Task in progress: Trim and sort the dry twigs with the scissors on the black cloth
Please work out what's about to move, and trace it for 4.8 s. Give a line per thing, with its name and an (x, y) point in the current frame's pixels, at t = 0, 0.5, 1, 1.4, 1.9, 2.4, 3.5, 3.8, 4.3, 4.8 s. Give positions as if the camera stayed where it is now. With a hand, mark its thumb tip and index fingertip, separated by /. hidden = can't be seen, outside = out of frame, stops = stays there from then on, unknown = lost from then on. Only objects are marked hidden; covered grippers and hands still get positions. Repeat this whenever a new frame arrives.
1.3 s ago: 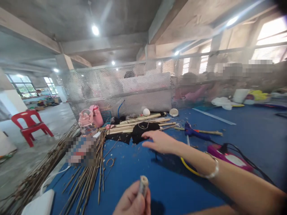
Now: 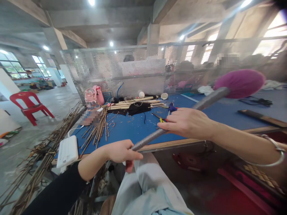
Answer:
gray-wrapped stick with magenta ball head: (191, 112) (181, 105) (144, 122) (128, 123) (139, 135) hidden (129, 137) (124, 137) (126, 138) (129, 139)
left hand: (144, 158)/(130, 171) (144, 137)/(145, 139) (157, 152)/(157, 158) (121, 112)/(123, 115) (111, 108)/(112, 112) (162, 168)/(163, 172) (124, 125)/(129, 135) (117, 124)/(124, 130) (119, 127)/(128, 134) (125, 126)/(130, 136)
right hand: (165, 129)/(162, 127) (157, 124)/(156, 124) (139, 135)/(140, 134) (141, 138)/(141, 146) (155, 139)/(150, 125) unknown

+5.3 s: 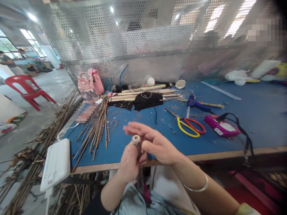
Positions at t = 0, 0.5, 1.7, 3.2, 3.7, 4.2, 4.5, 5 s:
gray-wrapped stick with magenta ball head: (140, 169) (145, 169) (147, 182) (157, 199) (146, 185) (160, 198) (123, 164) (118, 151)
black cloth: (148, 100) (148, 100) (148, 100) (148, 100) (148, 100) (148, 100) (148, 100) (143, 91)
left hand: (132, 143)/(142, 154) (138, 154)/(146, 146) (145, 157)/(161, 160) (173, 191)/(183, 187) (169, 175)/(173, 171) (147, 181)/(154, 145) (138, 165)/(143, 133) (128, 147)/(136, 135)
right hand: (140, 142)/(131, 132) (150, 163)/(137, 162) (153, 173)/(150, 185) (156, 190)/(152, 193) (151, 180)/(147, 185) unknown

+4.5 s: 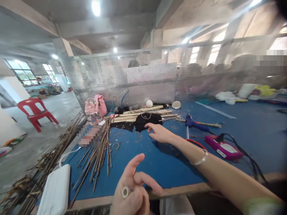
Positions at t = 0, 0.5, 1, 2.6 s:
gray-wrapped stick with magenta ball head: (126, 192) (120, 178) (133, 192) (145, 196)
black cloth: (147, 121) (143, 114) (145, 123) (145, 123)
left hand: (140, 194)/(143, 158) (131, 173)/(138, 160) (120, 162)/(128, 157) (134, 165)/(148, 160)
right hand: (151, 135)/(145, 127) (143, 114)/(143, 113) (143, 214)/(136, 180) outside/(145, 206)

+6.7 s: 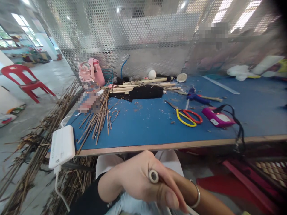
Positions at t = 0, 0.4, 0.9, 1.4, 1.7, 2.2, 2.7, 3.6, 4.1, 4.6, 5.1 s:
gray-wrapped stick with magenta ball head: (154, 177) (138, 157) (140, 168) (193, 158) (223, 110) (141, 123) (130, 114) (140, 127) (135, 119) (137, 124) (137, 114)
left hand: (188, 204)/outside (156, 146)/(143, 160) (153, 171)/(141, 184) (149, 175)/(172, 137) (122, 116)/(132, 114) (113, 92)/(116, 94) (120, 83)/(117, 94) (152, 106)/(142, 109) (137, 96)/(130, 107) (132, 89)/(127, 100) (145, 126)/(148, 130)

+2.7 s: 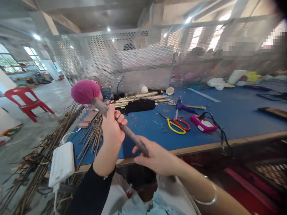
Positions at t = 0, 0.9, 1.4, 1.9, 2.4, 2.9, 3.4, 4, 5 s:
gray-wrapped stick with magenta ball head: (123, 127) (132, 138) (129, 131) (130, 135) (130, 127) (126, 128) (124, 128) (131, 132) (132, 125)
blue hot glue gun: (182, 106) (182, 106) (182, 106) (182, 106) (182, 106) (182, 106) (182, 106) (182, 106) (183, 92)
short pale bamboo stick: (193, 107) (193, 107) (193, 107) (193, 107) (193, 107) (193, 107) (193, 107) (193, 107) (175, 95)
left hand: (114, 104)/(112, 112) (139, 120)/(132, 122) (128, 113)/(124, 121) (123, 107)/(121, 116) (136, 137)/(140, 140) (133, 131)/(134, 136) (124, 120)/(128, 125) (137, 137)/(139, 140) (134, 137)/(136, 133)
right hand: (136, 155)/(134, 145) (122, 155)/(130, 153) (136, 152)/(137, 154) (138, 149)/(136, 155) (136, 153)/(139, 161) (136, 159)/(137, 163) (132, 162)/(135, 167) (133, 165)/(130, 153) (179, 96)/(180, 98)

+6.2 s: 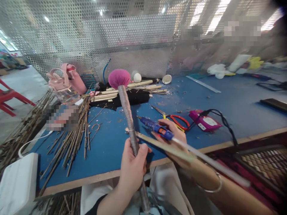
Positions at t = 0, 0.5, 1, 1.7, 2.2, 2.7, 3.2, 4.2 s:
gray-wrapped stick with magenta ball head: (131, 131) (135, 131) (125, 130) (107, 129) (113, 130) (112, 130) (113, 128) (121, 134)
blue hot glue gun: (158, 128) (185, 102) (244, 140) (177, 110) (184, 120) hidden hidden (138, 155)
short pale bamboo stick: (164, 147) (158, 162) (154, 160) (169, 161) (174, 168) (169, 129) (165, 103) (165, 103)
left hand: (146, 142)/(140, 143) (147, 138)/(142, 140) (135, 141)/(132, 142) (112, 144)/(115, 143) (118, 144)/(119, 144) (117, 144)/(118, 144) (117, 144)/(120, 143) (125, 169)/(125, 151)
right hand: (156, 134)/(158, 122) (173, 107)/(176, 104) (196, 153)/(203, 146) (170, 125)/(179, 109) (173, 135)/(188, 121) unknown

